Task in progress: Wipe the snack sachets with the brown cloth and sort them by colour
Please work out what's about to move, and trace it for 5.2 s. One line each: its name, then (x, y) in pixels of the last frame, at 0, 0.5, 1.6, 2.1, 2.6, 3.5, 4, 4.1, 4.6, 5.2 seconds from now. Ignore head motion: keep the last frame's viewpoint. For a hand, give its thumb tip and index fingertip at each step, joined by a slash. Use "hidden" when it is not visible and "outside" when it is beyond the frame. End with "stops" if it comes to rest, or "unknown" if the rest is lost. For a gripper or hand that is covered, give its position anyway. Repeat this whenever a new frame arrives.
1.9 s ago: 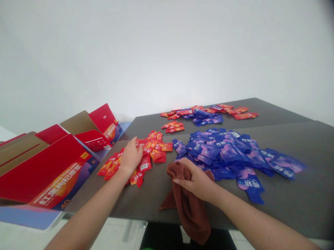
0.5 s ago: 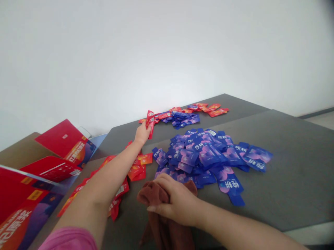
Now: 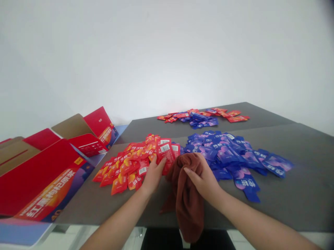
brown cloth: (188, 194) (177, 191) (179, 182) (182, 199) (179, 195) (173, 183) (176, 180) (170, 180) (175, 183) (175, 184)
bunch of red sachets: (166, 153) (164, 151) (147, 157) (166, 177) (165, 166) (154, 159) (155, 160) (155, 159) (134, 153) (141, 151)
left hand: (167, 159)/(166, 157) (166, 163)/(171, 162) (158, 163)/(156, 158) (168, 172)/(170, 168) (160, 159)/(166, 157) (153, 157)/(155, 156) (151, 156)/(158, 153) (152, 156)/(161, 155) (133, 149)/(138, 147) (141, 144)/(138, 146)
right hand: (185, 167)/(187, 157) (167, 168)/(162, 161) (179, 153)/(178, 150) (176, 167)/(170, 164) (174, 165)/(173, 155) (176, 181)/(169, 173) (179, 176)/(171, 165) (174, 185)/(161, 174) (181, 176)/(172, 171) (180, 177)/(170, 171)

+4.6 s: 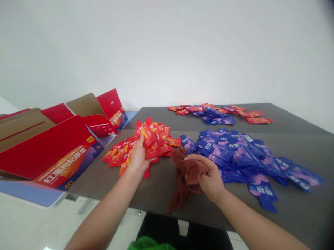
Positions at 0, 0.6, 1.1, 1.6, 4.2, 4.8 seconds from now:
brown cloth: (187, 176) (186, 177) (185, 177) (184, 177) (174, 173) (182, 168)
left hand: (144, 135)/(149, 134) (151, 131)/(147, 133) (164, 141)/(162, 132) (168, 153)/(173, 145) (169, 154)/(168, 150) (179, 148)/(176, 143)
right hand: (193, 170)/(185, 163) (192, 171)/(183, 163) (190, 172)/(181, 164) (189, 173)/(179, 165) (204, 169)/(198, 159) (222, 138)/(221, 128)

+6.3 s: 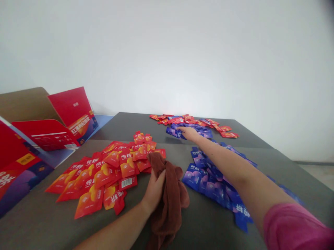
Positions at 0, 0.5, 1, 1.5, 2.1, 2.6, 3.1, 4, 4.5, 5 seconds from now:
brown cloth: (168, 200) (168, 198) (173, 201) (170, 212) (175, 219) (180, 217) (182, 224) (171, 208) (175, 216) (173, 223)
bunch of blue sachets: (176, 131) (180, 153) (184, 148) (193, 182) (209, 164) (223, 174) (257, 143) hidden hidden hidden
blue sachet: hidden (170, 153) (184, 165) (184, 165) (184, 165) (184, 165) (184, 165) (176, 156) (198, 194) hidden
left hand: (166, 169)/(163, 161) (169, 170)/(165, 159) (174, 174)/(170, 161) (173, 176)/(170, 155) (177, 172)/(177, 167) (189, 187)/(190, 178) (183, 183)/(182, 174) (163, 167)/(162, 160) (175, 174)/(174, 168) (180, 181)/(186, 169)
right hand: (183, 133)/(176, 129) (182, 153)/(179, 148) (190, 153)/(185, 145) (199, 179)/(190, 162) (205, 163)/(199, 166) (223, 174)/(208, 178) (257, 146)/(251, 144) (169, 161)/(172, 156) (185, 177)/(176, 176) (209, 178)/(196, 170)

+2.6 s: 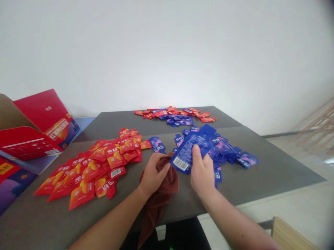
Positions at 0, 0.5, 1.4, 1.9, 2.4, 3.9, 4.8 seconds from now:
brown cloth: (163, 189) (164, 193) (156, 185) (159, 189) (159, 196) (163, 189) (164, 186)
bunch of blue sachets: (192, 149) (220, 122) hidden hidden hidden hidden hidden
blue sachet: (157, 144) (157, 144) (154, 142) (156, 156) hidden (192, 153) hidden
left hand: (169, 165)/(170, 158) (163, 163)/(163, 156) (146, 154)/(145, 149) (157, 158)/(156, 153) (162, 163)/(166, 152) (165, 166)/(168, 157) (165, 166)/(167, 157)
right hand: (190, 148)/(182, 155) (219, 123)/(217, 123) (155, 151)/(158, 146) (167, 159)/(160, 160) (180, 153)/(173, 151) (196, 142)/(195, 145) (185, 124)/(190, 117)

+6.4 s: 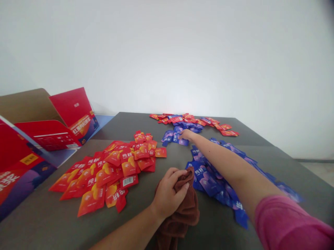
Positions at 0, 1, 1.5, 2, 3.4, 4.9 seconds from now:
brown cloth: (181, 210) (178, 208) (188, 230) (185, 222) (177, 214) (179, 215)
blue sachet: (183, 135) (202, 152) (201, 158) (237, 165) hidden hidden
blue sachet: (168, 138) (168, 138) (168, 138) (168, 138) (182, 167) (225, 154)
left hand: (185, 185)/(188, 174) (178, 177)/(181, 170) (195, 200)/(197, 188) (188, 182)/(188, 172) (168, 162)/(178, 161) (182, 178)/(181, 170)

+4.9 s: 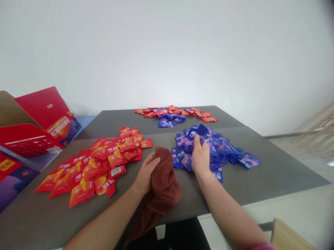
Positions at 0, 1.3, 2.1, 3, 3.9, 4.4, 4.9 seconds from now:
brown cloth: (162, 189) (163, 181) (164, 183) (164, 185) (155, 179) (155, 184) (157, 186)
blue sachet: hidden hidden (160, 135) (164, 138) (179, 157) (189, 153) (190, 154)
blue sachet: hidden hidden (160, 127) (154, 133) stops
left hand: (163, 160)/(163, 155) (160, 157)/(162, 155) (162, 157)/(164, 156) (162, 156)/(164, 155) (150, 149)/(148, 144) (150, 151)/(152, 155) unknown

